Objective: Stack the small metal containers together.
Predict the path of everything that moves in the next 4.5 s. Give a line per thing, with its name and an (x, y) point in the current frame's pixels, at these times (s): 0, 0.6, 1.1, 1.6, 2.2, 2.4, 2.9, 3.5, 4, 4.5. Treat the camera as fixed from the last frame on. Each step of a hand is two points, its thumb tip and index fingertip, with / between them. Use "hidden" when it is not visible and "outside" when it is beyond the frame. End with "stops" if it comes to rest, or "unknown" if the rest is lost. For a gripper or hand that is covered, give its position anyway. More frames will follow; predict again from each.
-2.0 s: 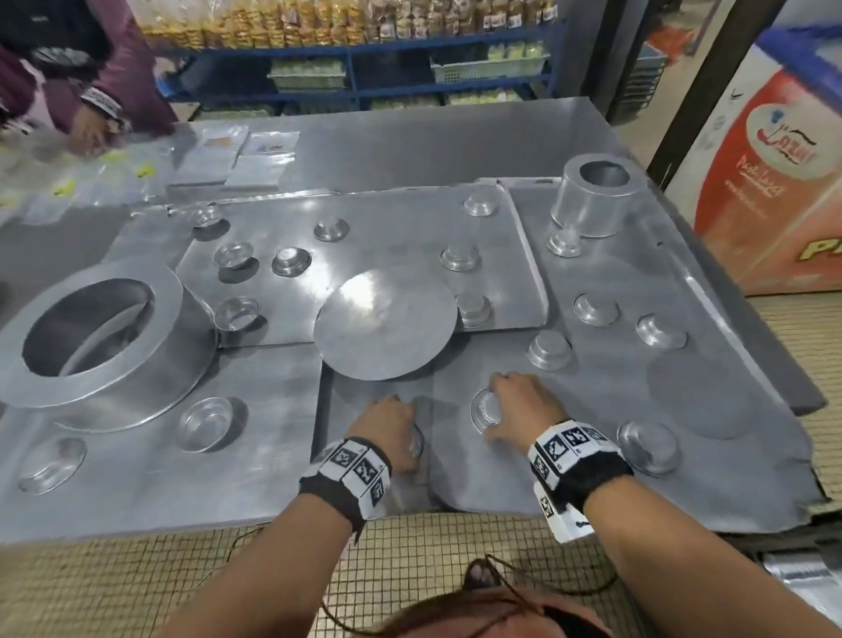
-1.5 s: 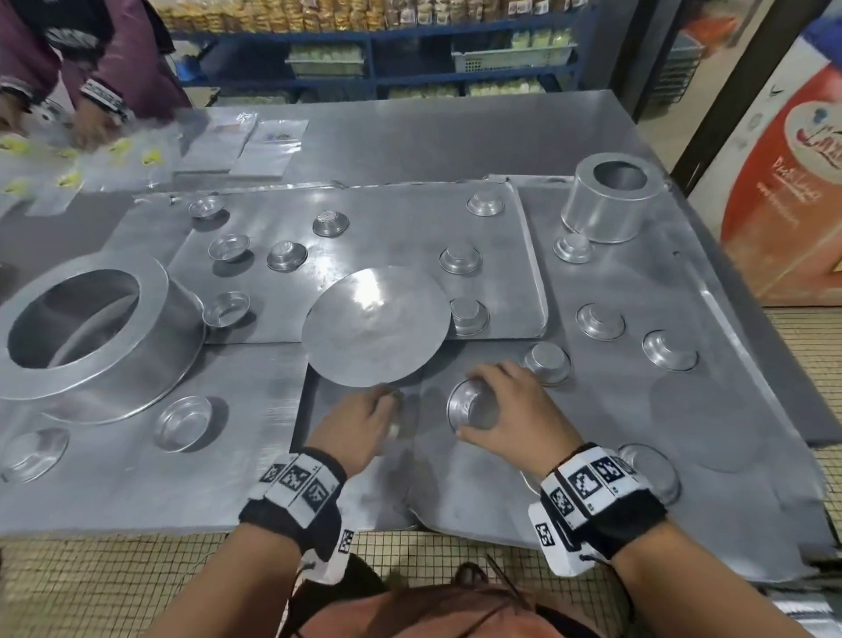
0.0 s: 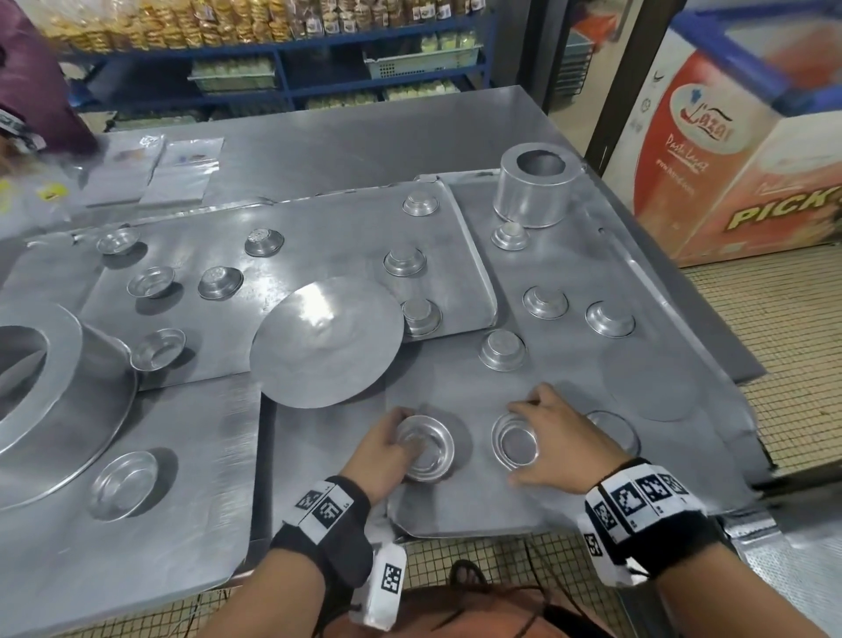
small metal tin: (424, 447) (449, 449) hidden hidden hidden hidden hidden hidden hidden hidden
small metal tin: (516, 441) (464, 448) (470, 446) (480, 439) (481, 447) (477, 453) hidden hidden hidden hidden
small metal tin: (613, 433) (613, 433) (613, 433) (593, 434) (502, 413) (480, 418) (450, 434) (403, 442) (388, 446) (383, 454)
small metal tin: (501, 350) (501, 350) (501, 350) (501, 350) (501, 350) (501, 350) (501, 350) (497, 348) (428, 369) (374, 420)
left hand: (426, 443)/(428, 421) (468, 451)/(457, 423) (465, 453)/(475, 422) (476, 447)/(484, 419) (486, 394)/(488, 410) (486, 412)/(483, 411) (450, 439)/(456, 413) (394, 452)/(402, 424) (376, 417)/(386, 420) (378, 426)/(380, 405)
right hand: (506, 481)/(505, 404) (454, 491)/(449, 405) (542, 459)/(536, 396) (591, 466)/(603, 418) (502, 449)/(524, 389) (488, 455)/(505, 401) (492, 456)/(484, 395) (480, 366)/(510, 338) (412, 398)/(431, 343) (387, 455)/(401, 407)

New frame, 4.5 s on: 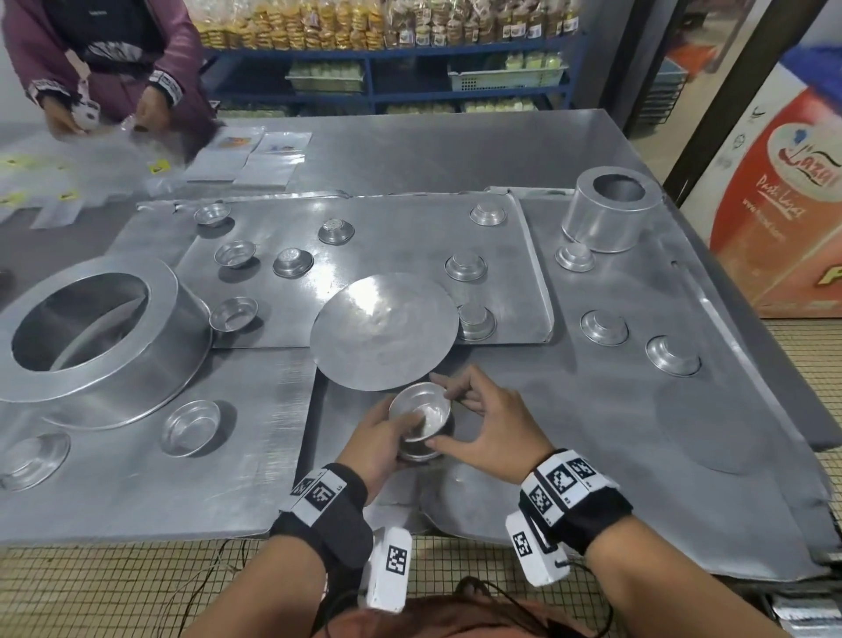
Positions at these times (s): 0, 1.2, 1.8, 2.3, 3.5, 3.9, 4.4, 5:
small metal tin: (420, 410) (409, 426) (442, 426) hidden hidden hidden hidden hidden
small metal tin: (475, 320) (484, 319) (443, 386) (460, 408) (461, 380) (477, 392) hidden hidden
small metal tin: (604, 328) (604, 328) (604, 328) (604, 328) (598, 304) (508, 349) (482, 390) (479, 391)
left hand: (422, 417)/(426, 398) (411, 422)/(411, 406) (438, 380)/(451, 391) (455, 411)/(460, 395) (463, 379)/(464, 367) (468, 340)/(493, 362) (481, 389)/(486, 374) (477, 392)/(482, 378)
right hand: (429, 445)/(450, 402) (472, 336)/(494, 307) (455, 411)/(469, 372) (524, 403)/(524, 381) (583, 323)/(608, 282) (502, 381)/(526, 331) (508, 424)/(505, 360) (651, 349)/(688, 352)

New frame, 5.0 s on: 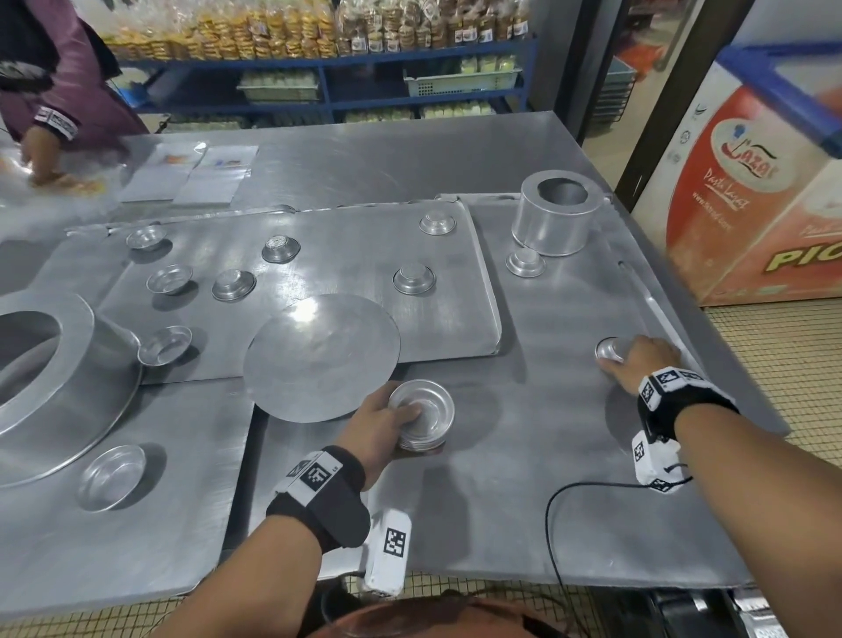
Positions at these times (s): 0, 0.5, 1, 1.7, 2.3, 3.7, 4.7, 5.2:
small metal tin: (612, 351) (556, 337) (427, 387) (300, 459) outside outside hidden hidden
small metal tin: (112, 478) (112, 478) (112, 478) (112, 478) (112, 478) (112, 478) outside outside
left hand: (419, 414)/(425, 398) (418, 413)/(424, 400) (402, 369)/(441, 390) (316, 447)/(318, 425) (24, 543)/(36, 514) outside outside outside
right hand: (599, 354)/(635, 353) (538, 358)/(572, 334) (428, 417)/(454, 369) (325, 503)/(316, 408) (134, 500)/(137, 428) (91, 477)/(123, 475) outside outside

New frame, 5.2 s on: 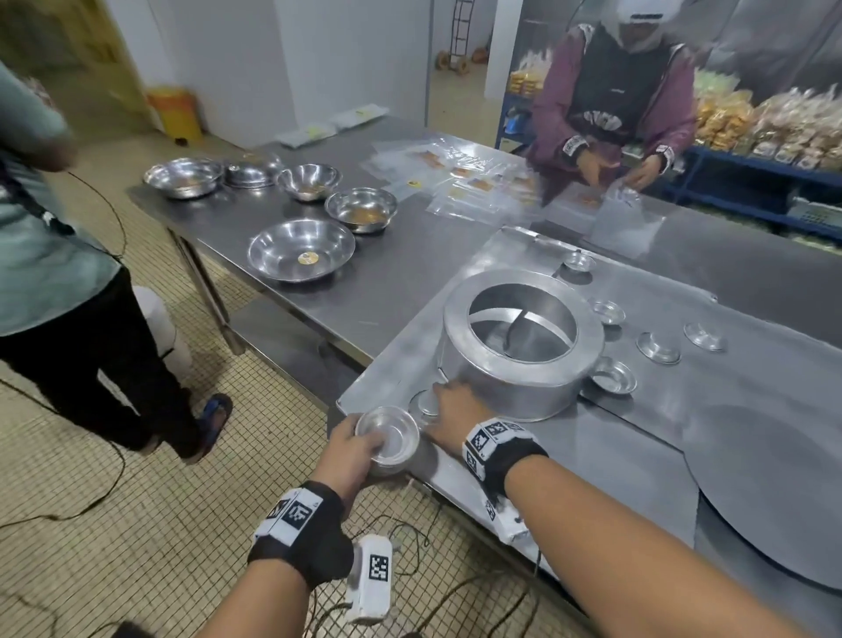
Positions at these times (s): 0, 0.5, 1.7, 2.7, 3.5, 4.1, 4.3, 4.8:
small metal tin: (425, 406) (437, 409) (606, 435) (561, 447) (587, 462) hidden hidden hidden
small metal tin: (612, 376) (612, 376) (612, 376) (607, 382) (624, 431) (605, 466) (607, 475) (601, 490)
left hand: (384, 441)/(385, 423) (390, 431)/(392, 416) (609, 439)/(625, 427) (570, 441)/(571, 429) (599, 409)/(616, 430) (606, 466)/(617, 456) (605, 476)/(623, 468) (590, 484)/(627, 484)
right hand: (419, 423)/(436, 399) (431, 427)/(444, 396) (623, 464)/(645, 427) (641, 388)/(630, 387) (670, 439)/(648, 424) (625, 466)/(623, 461) (624, 475)/(624, 467) (620, 494)/(621, 484)

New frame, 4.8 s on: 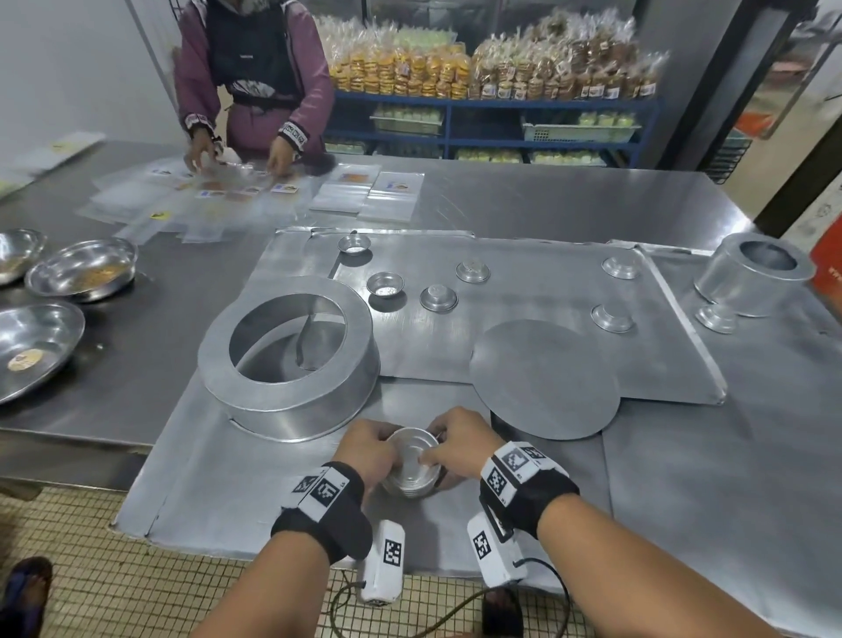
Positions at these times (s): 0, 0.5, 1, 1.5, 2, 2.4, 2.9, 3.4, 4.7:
small metal tin: (438, 297) (438, 297) (438, 297) hidden hidden hidden (509, 327) (529, 424) hidden
small metal tin: (613, 317) (613, 317) (613, 317) (609, 313) (607, 317) (613, 312) (604, 320) (543, 398) (652, 361)
left hand: (394, 466)/(422, 447) (417, 425)/(423, 424) (476, 332)/(472, 325) (468, 301)/(458, 288) (458, 302)/(448, 295) (479, 271)/(466, 278) (515, 339)/(507, 321) (524, 374)/(542, 396) (654, 372)/(649, 353)
right hand: (422, 459)/(424, 447) (431, 446)/(430, 438) (550, 370)/(554, 359) (603, 318)/(617, 311) (599, 316)/(619, 311) (606, 326)/(620, 297) (581, 334)/(611, 303) (532, 430)/(576, 389) (724, 331)/(730, 317)

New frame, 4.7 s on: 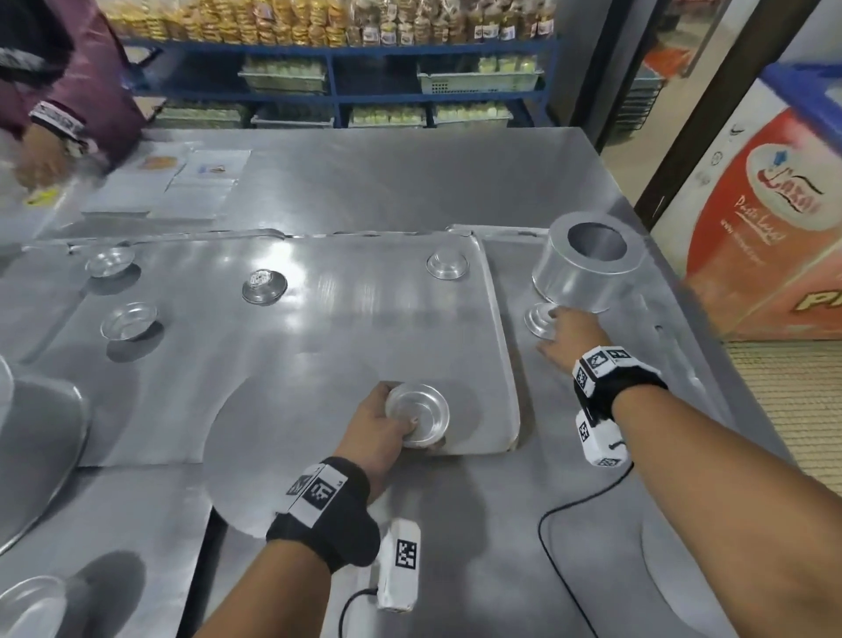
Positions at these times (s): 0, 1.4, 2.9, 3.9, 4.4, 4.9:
small metal tin: (417, 413) (340, 492) hidden hidden hidden hidden
small metal tin: (545, 320) (498, 359) (292, 378) (263, 408) (165, 493) hidden
small metal tin: (447, 264) (447, 264) (447, 264) (372, 286) (126, 456) (22, 541)
left hand: (416, 429)/(418, 400) (357, 480)/(364, 443) (285, 378)/(288, 357) (248, 418)/(255, 395) (118, 449)/(175, 456) (12, 557)/(30, 517)
right hand: (540, 343)/(552, 323) (473, 390)/(500, 337) (418, 303)/(431, 283) (354, 301)/(370, 264) (89, 520)/(143, 434) outside/(24, 513)

